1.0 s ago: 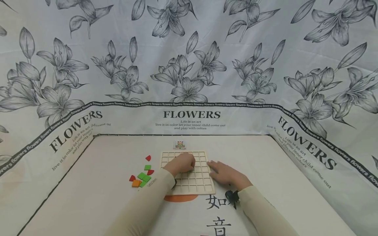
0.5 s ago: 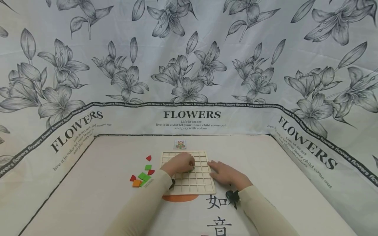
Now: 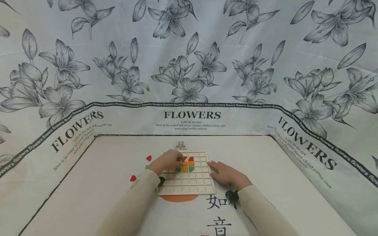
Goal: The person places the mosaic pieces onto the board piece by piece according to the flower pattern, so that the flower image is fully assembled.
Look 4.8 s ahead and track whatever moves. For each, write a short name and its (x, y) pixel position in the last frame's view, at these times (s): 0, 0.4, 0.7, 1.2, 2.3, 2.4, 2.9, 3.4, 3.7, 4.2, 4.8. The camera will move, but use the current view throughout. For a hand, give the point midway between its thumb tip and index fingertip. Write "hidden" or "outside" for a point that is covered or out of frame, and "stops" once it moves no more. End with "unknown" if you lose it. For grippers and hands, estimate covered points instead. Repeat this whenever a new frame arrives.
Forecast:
green square tile: (147, 167) (147, 167) (147, 167) (147, 167) (151, 166) (152, 165) (160, 167) (167, 170) (171, 170) (174, 171) (182, 173)
left hand: (190, 163) (173, 161) (161, 164) (155, 167) (157, 167) (158, 167) (167, 168) (174, 170) (178, 172) (181, 172) (188, 174)

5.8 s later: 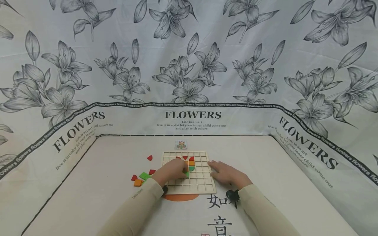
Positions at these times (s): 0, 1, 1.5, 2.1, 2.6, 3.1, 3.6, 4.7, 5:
red quarter-circle tile: (152, 171) (152, 171) (152, 171) (152, 171) (153, 171) (160, 167) (165, 167) (186, 168) (191, 172)
left hand: (193, 176) (180, 170) (165, 168) (160, 171) (160, 172) (166, 167) (173, 165) (193, 166) (198, 169)

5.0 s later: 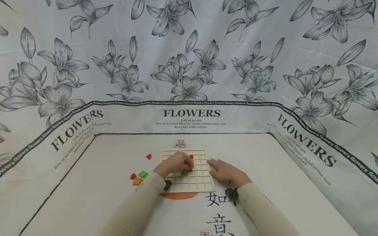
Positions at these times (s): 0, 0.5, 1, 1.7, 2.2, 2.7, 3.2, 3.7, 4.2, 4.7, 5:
left hand: (197, 168) (200, 169) (200, 171) (194, 167) (182, 161) (168, 154) (160, 152) (156, 155) stops

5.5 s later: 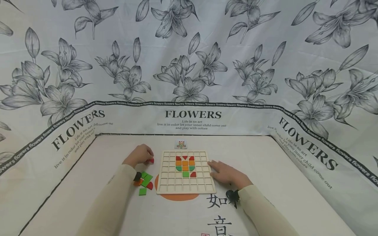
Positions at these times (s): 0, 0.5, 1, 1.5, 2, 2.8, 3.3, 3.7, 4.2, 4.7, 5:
red quarter-circle tile: (152, 161) (161, 162) (172, 167) (175, 172) stops
left hand: (159, 158) (168, 160) (178, 165) (182, 169) (183, 172) (183, 173) (181, 171) (173, 169) (163, 170) (150, 173) (148, 174)

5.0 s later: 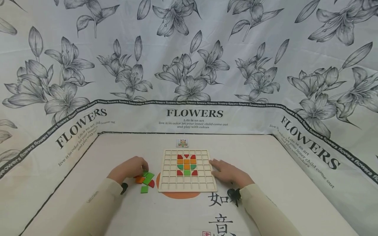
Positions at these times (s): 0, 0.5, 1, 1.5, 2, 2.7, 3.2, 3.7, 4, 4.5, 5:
green square tile: (146, 174) (145, 174) (144, 173) (139, 178) (137, 179) (141, 173) (154, 170) (164, 169) (167, 170) (171, 170) (173, 172)
orange square tile: (140, 180) (140, 180) (139, 181) (136, 184) (133, 187) (135, 185) (135, 185) hidden hidden hidden hidden
left hand: (151, 173) (151, 173) (152, 175) (147, 179) (144, 181) (149, 174) (162, 170) (171, 170) (175, 171) (179, 172) (181, 172)

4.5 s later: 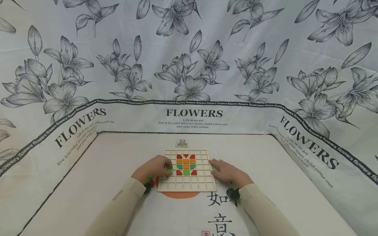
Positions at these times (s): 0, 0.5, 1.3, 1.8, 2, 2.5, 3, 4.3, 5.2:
green square tile: (150, 176) (150, 176) (150, 176) (150, 176) (150, 176) hidden hidden (178, 166) (193, 168)
left hand: (178, 172) (180, 172) (179, 172) (166, 171) (160, 173) (157, 175) (160, 174) (186, 167) (198, 170)

